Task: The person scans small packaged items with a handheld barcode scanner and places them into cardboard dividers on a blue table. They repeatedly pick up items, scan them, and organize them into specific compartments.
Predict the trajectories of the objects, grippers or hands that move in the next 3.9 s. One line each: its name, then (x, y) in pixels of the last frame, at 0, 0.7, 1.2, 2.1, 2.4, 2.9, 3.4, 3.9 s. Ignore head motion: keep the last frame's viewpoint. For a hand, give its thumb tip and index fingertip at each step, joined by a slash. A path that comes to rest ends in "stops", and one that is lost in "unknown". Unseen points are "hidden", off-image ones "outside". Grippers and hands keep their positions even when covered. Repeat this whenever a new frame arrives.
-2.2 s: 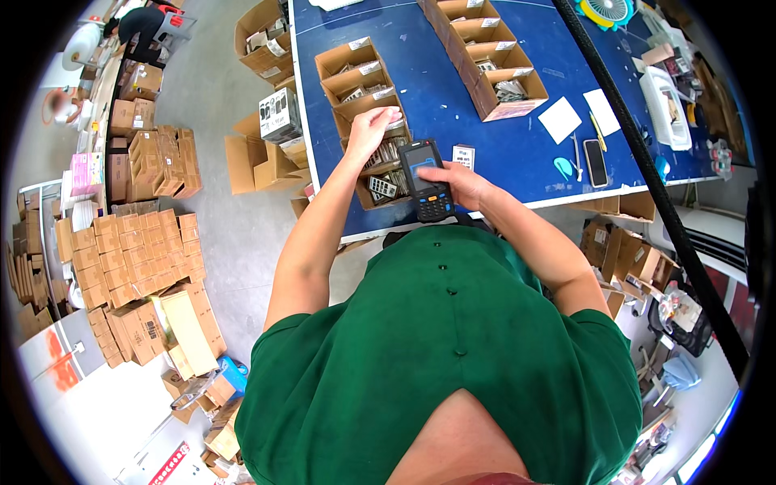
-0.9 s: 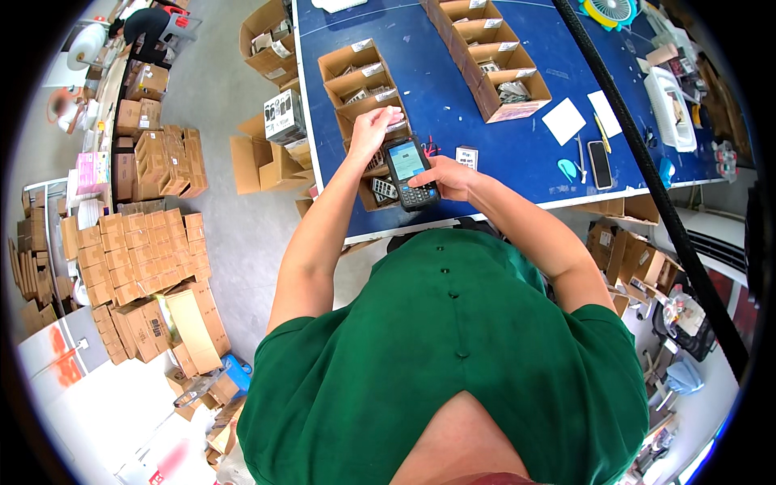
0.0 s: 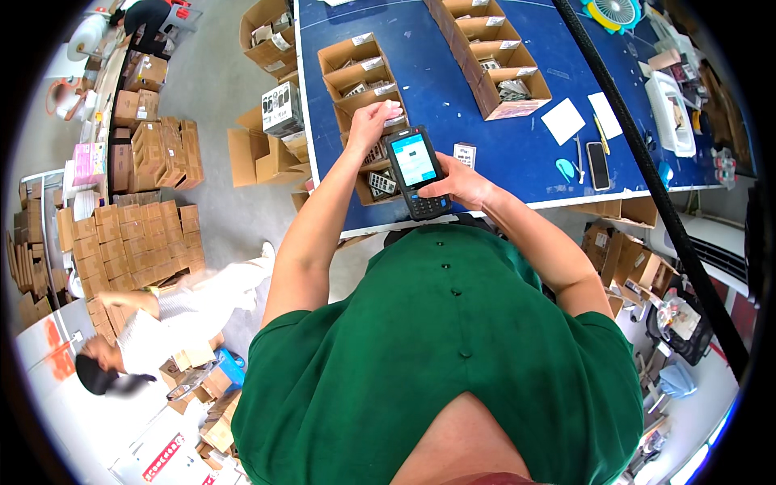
black handheld barcode scanner: (418, 173) (430, 158) (439, 151) (434, 140) (426, 141) (399, 134) (408, 141) (416, 139)
left hand: (391, 103)/(396, 105) (430, 135)/(418, 97) (412, 105)/(423, 84) (396, 86)/(422, 77) (365, 77)/(396, 78) (359, 70)/(378, 77) (364, 72)/(379, 78) (363, 67)/(396, 71)
right hand: (420, 194)/(412, 165) (432, 188)/(427, 143) (436, 184)/(432, 132) (435, 172)/(429, 126) (427, 163)/(418, 133) (397, 144)/(389, 134) (410, 165)/(404, 130) (419, 163)/(413, 127)

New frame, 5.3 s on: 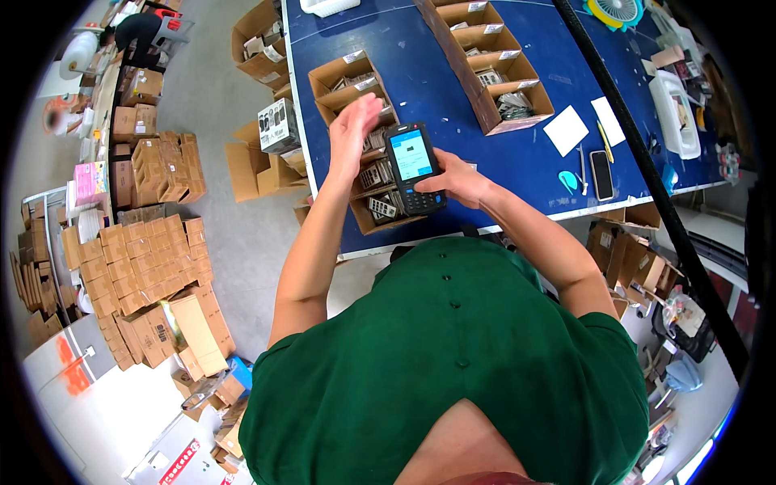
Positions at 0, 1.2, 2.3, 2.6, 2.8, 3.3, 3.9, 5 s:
black handheld barcode scanner: (416, 169) (411, 174) (386, 121) (389, 121) (382, 111) (380, 93) (396, 97) (387, 101)
left hand: (359, 100)/(373, 96) (366, 90)/(382, 97) (343, 69)/(357, 76) (342, 68)/(356, 75) (332, 53)/(345, 59) (349, 51)/(367, 53) (358, 43)/(388, 48) (348, 49)/(385, 54)
right hand: (417, 188)/(408, 159) (418, 203)/(406, 158) (388, 142)/(381, 113) (392, 144)/(384, 109) (385, 126)/(375, 106) (377, 97)/(371, 85) (404, 68)/(385, 81) (409, 112)/(382, 95)

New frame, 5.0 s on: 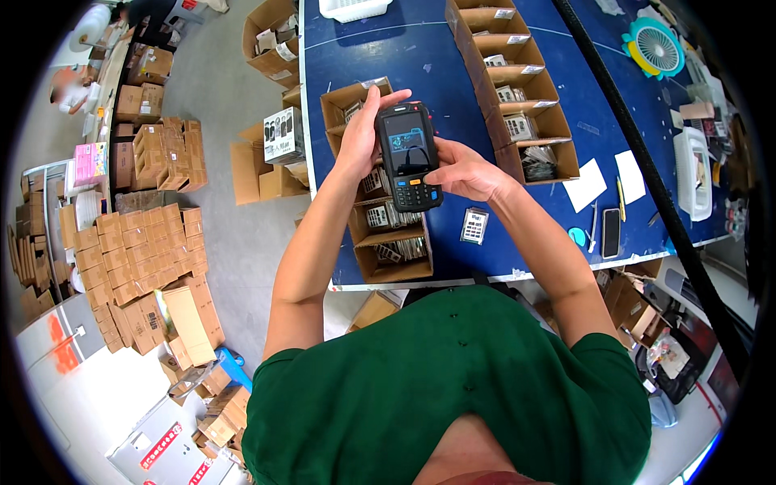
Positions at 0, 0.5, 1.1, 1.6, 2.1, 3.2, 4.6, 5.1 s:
black handheld barcode scanner: (409, 156) (393, 153) (385, 130) (408, 179) (424, 260) (549, 242) (543, 230) (543, 230)
small packet with white label: (474, 226) (474, 226) (474, 226) (474, 226) hidden (469, 220) (505, 262) (515, 283)
left hand: (371, 86)/(411, 95) (338, 70)/(360, 72) (355, 59)/(373, 68) (351, 83)/(407, 87) (360, 147)/(438, 146) (475, 224)/(450, 211) (510, 264)/(510, 250) (510, 264)/(514, 275)
right hand: (432, 179)/(403, 145) (402, 166)/(386, 145) (383, 140)/(376, 129) (406, 193)/(403, 151) (445, 224)/(414, 203) (556, 216)/(543, 215) (522, 247)/(520, 242) (529, 263)/(528, 260)

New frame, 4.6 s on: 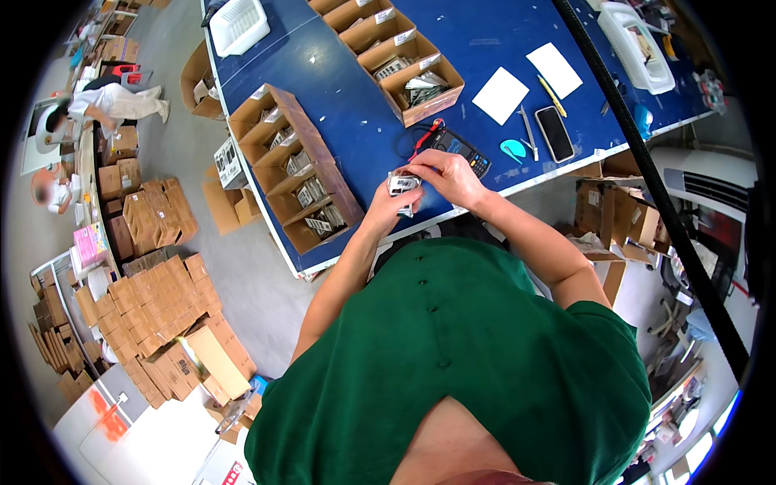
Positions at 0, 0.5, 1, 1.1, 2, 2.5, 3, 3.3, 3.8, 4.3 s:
black handheld barcode scanner: (458, 152) (458, 152) (458, 152) (458, 152) (458, 152) (458, 152) (469, 165) (466, 149) (466, 132) (460, 103)
small packet with white label: (403, 190) (423, 208) (432, 209) (431, 211) (428, 210) (470, 123) (481, 113) stops
left hand: (419, 193)/(419, 180) (418, 193)/(437, 205) (433, 221)/(442, 220) (437, 227)/(445, 225) (445, 218)/(448, 215) (427, 178)/(428, 173) (404, 112)/(409, 103) (414, 82)/(420, 74) (411, 68)/(416, 61) (413, 46)/(424, 56)
right hand: (418, 170)/(415, 167) (440, 185)/(439, 183) (447, 195)/(446, 193) (447, 199)/(445, 197) (441, 203)/(440, 196) (470, 140)/(476, 143) (477, 148)/(465, 150) (485, 155)/(461, 138) (484, 143)/(459, 125) (459, 110)/(447, 103)

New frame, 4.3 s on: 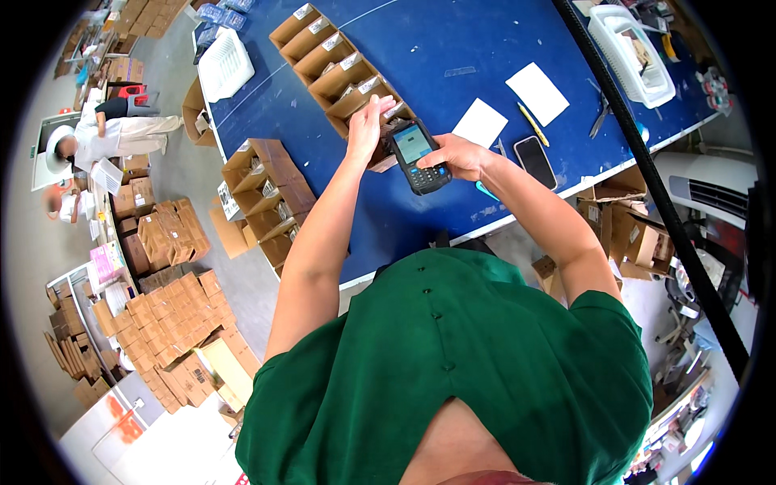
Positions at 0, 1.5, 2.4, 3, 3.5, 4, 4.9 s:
black handheld barcode scanner: (418, 156) (430, 164) (438, 213) (446, 215) stops
small packet with white label: (445, 160) (445, 160) (445, 160) (450, 161) (444, 158) (411, 199) (399, 249)
left hand: (375, 95)/(391, 99) (374, 98)/(392, 104) (372, 101)/(382, 98) (448, 174)/(437, 160) (427, 177)/(409, 163) (412, 196)/(428, 203) (383, 230)/(417, 230)
right hand: (418, 165)/(411, 153) (451, 124)/(420, 136) (430, 195)/(433, 195) (464, 160)/(465, 154) (457, 162)/(459, 159) (420, 196)/(417, 192) (408, 226)/(411, 224)

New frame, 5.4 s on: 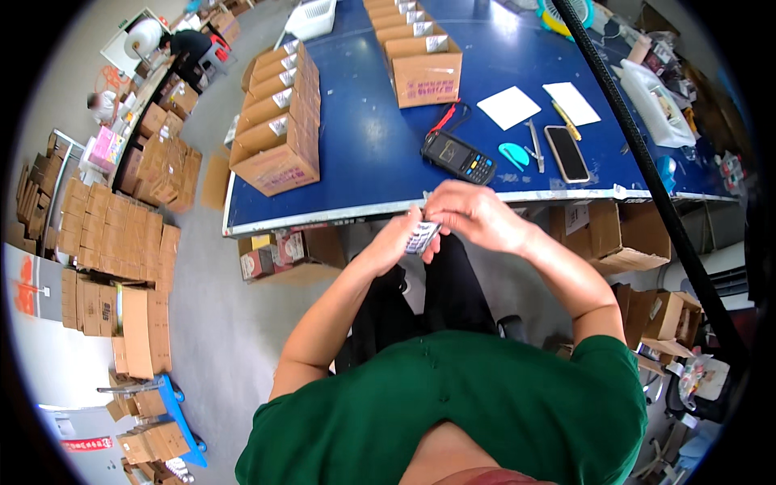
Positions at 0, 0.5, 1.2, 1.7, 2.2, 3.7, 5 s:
small packet with white label: (422, 235) (383, 183) (383, 152) (383, 152) (383, 152) (380, 158) (426, 52)
stack of small silver packets: hidden hidden (431, 61) (427, 74) hidden (457, 133) (489, 151)
left hand: (419, 212)/(439, 230) (392, 181)/(391, 176) (417, 79)/(414, 54) (411, 80)/(417, 70) (413, 81)/(418, 71) (381, 189)/(366, 167) (406, 74)/(400, 76)
right hand: (437, 219)/(433, 214) (443, 144)/(438, 141) (437, 64)/(444, 55) (434, 86)/(443, 74) (423, 88)/(420, 90) (462, 130)/(452, 106) (497, 139)/(495, 131)

